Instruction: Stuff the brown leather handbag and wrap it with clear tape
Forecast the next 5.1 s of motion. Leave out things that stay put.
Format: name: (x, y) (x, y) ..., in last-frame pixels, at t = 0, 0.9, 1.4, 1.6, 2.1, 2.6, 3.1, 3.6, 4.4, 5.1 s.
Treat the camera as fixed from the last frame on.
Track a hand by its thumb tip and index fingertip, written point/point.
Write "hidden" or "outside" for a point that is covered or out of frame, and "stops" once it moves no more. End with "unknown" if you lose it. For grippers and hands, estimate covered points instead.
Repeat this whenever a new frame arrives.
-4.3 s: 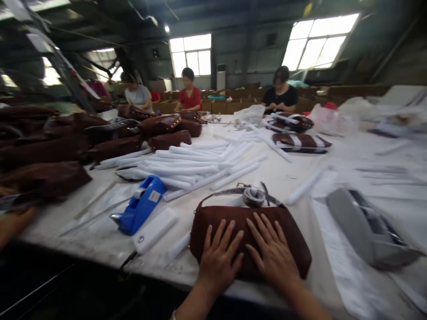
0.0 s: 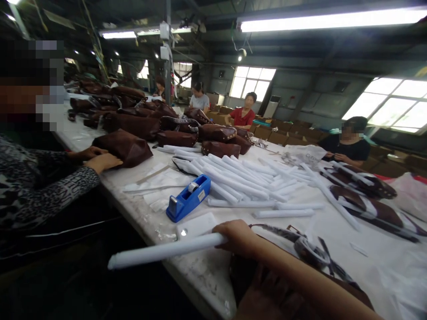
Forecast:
brown leather handbag: (294, 284) (294, 284) (294, 284) (294, 284) (293, 282) (292, 285) (290, 288) (285, 287) (290, 290) (283, 221)
white foam tube: (170, 250) (273, 165) (314, 206) outside outside outside outside outside outside (268, 204)
left hand: outside/(301, 294) (294, 307)/(302, 289) outside/(315, 317) (280, 319)/(308, 307) (280, 309)/(313, 312) outside outside outside outside (301, 249)/(276, 220)
right hand: (218, 247)/(214, 237) (261, 163)/(266, 168) (350, 252)/(340, 239) outside outside outside outside outside outside outside

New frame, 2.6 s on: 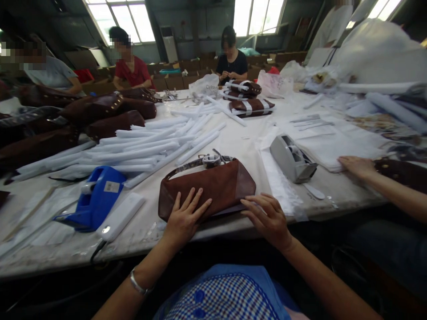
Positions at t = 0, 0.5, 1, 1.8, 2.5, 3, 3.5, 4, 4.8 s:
brown leather handbag: (207, 189) (207, 192) (206, 193) (207, 192) (168, 157) (202, 187) (207, 188) (200, 193) (197, 191)
white foam tube: (207, 219) (201, 217) (209, 213) (210, 215) (115, 157) (227, 210) (207, 210) (247, 200) (247, 199)
left hand: (202, 215)/(211, 200) (217, 216)/(221, 196) (215, 212)/(227, 199) (217, 213)/(224, 197) (159, 172)/(144, 163) (189, 195)/(190, 191) (226, 210)/(225, 193) (216, 209)/(223, 196) (205, 206)/(221, 194)
right hand: (247, 209)/(241, 200) (245, 206)/(230, 200) (260, 208)/(256, 205) (240, 193)/(240, 190) (213, 223)/(206, 232) (221, 203)/(221, 194) (233, 200)/(232, 192) (232, 198)/(232, 194) (272, 177)/(267, 176)

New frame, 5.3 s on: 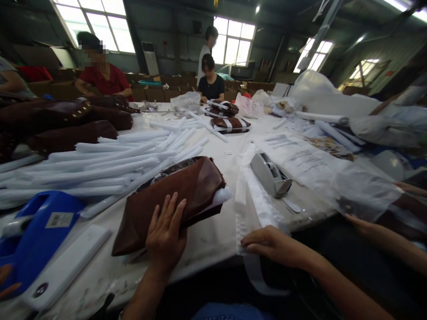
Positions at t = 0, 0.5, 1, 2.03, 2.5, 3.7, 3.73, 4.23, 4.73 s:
brown leather handbag: (170, 204) (163, 199) (171, 198) (196, 215) (195, 213) (193, 208) (193, 209) (191, 205) (195, 205)
white foam tube: (217, 198) (202, 188) (213, 192) (145, 259) (145, 260) hidden hidden hidden hidden
translucent plastic wrapping strip: (244, 227) (236, 232) (222, 225) (214, 177) (215, 176) (220, 212) (220, 212) (214, 192) (214, 191)
left hand: (179, 222)/(184, 202) (172, 215)/(167, 195) (177, 216)/(180, 195) (214, 228)/(222, 216) (215, 228)/(222, 215) (204, 222)/(217, 210) (204, 222)/(218, 210) (208, 223)/(218, 210) (217, 222)/(216, 211)
right hand: (248, 243)/(242, 242) (217, 215)/(212, 205) (208, 191)/(205, 183) (207, 178)/(210, 176) (221, 173)/(223, 174) (239, 226)/(231, 219) (238, 225)/(231, 216) (230, 218)/(218, 208) unknown

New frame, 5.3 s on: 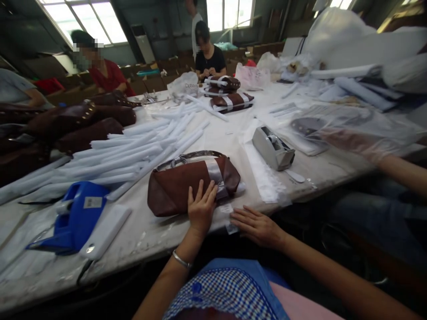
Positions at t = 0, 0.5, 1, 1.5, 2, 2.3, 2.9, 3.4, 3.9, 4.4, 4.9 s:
brown leather handbag: (193, 185) (193, 184) (193, 183) (192, 185) (188, 185) (187, 186) (187, 187) (187, 188) (186, 189) (188, 187) (188, 186)
piece of clear tape: hidden hidden hidden hidden hidden hidden hidden (291, 148) (295, 167) (228, 193) (216, 180)
right hand: (243, 231)/(231, 221) (238, 226)/(227, 225) (238, 228)/(227, 227) (226, 190)/(217, 190) (215, 180)/(217, 179) (217, 176)/(222, 171) (277, 140)/(279, 146) (299, 146)/(300, 149) (295, 166)/(296, 166) (230, 197)/(230, 196) (215, 178)/(218, 171)

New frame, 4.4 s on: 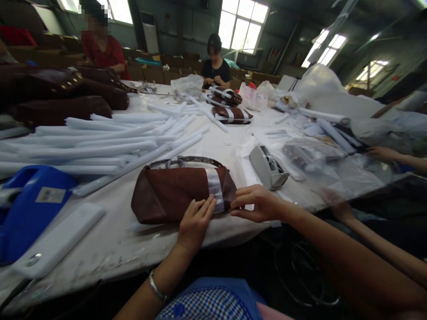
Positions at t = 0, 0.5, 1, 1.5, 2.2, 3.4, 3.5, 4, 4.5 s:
brown leather handbag: (183, 194) (184, 192) (186, 191) (186, 194) (185, 183) (171, 176) (170, 174) (155, 159) (223, 181)
white foam tube: hidden hidden hidden hidden (232, 179) (215, 161) (214, 158) (182, 140) (273, 189)
translucent plastic wrapping strip: (215, 188) (215, 192) (215, 191) (213, 194) (206, 173) (188, 162) (186, 160) (164, 140) (247, 179)
translucent plastic wrapping strip: hidden hidden hidden hidden hidden (232, 199) (228, 207) (214, 205) (225, 225)
piece of clear tape: (231, 208) (213, 190) hidden hidden hidden hidden hidden hidden hidden
left hand: (206, 212)/(216, 200) (206, 211)/(215, 201) (207, 213)/(215, 203) (155, 223)/(171, 208) (160, 222)/(166, 204) (148, 214)/(141, 197) (148, 213)/(140, 196) (139, 197)/(118, 185) (192, 207)/(206, 197)
right hand: (234, 213)/(232, 212) (214, 189)/(217, 181) (202, 180)/(197, 166) (201, 189)/(197, 177) (196, 203)/(196, 201) (229, 209)/(226, 211) (227, 193)/(227, 184) (195, 188)/(193, 174) (267, 156)/(263, 156)

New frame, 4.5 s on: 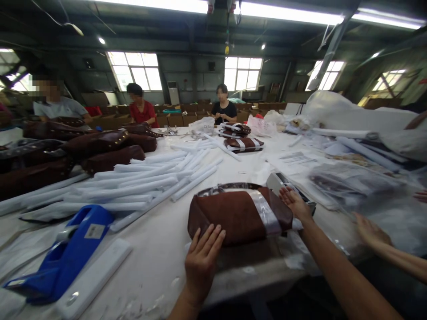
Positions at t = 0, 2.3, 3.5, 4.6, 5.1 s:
brown leather handbag: (240, 215) (230, 226) (225, 221) (233, 231) (239, 223)
translucent plastic wrapping strip: (265, 212) (268, 234) hidden (272, 238) (263, 221)
translucent plastic wrapping strip: (248, 269) hidden (203, 201) (207, 200) (200, 210)
left hand: (212, 245)/(225, 234) (222, 255)/(231, 244) (228, 256)/(232, 245) (225, 257)/(234, 246) (217, 249)/(230, 238)

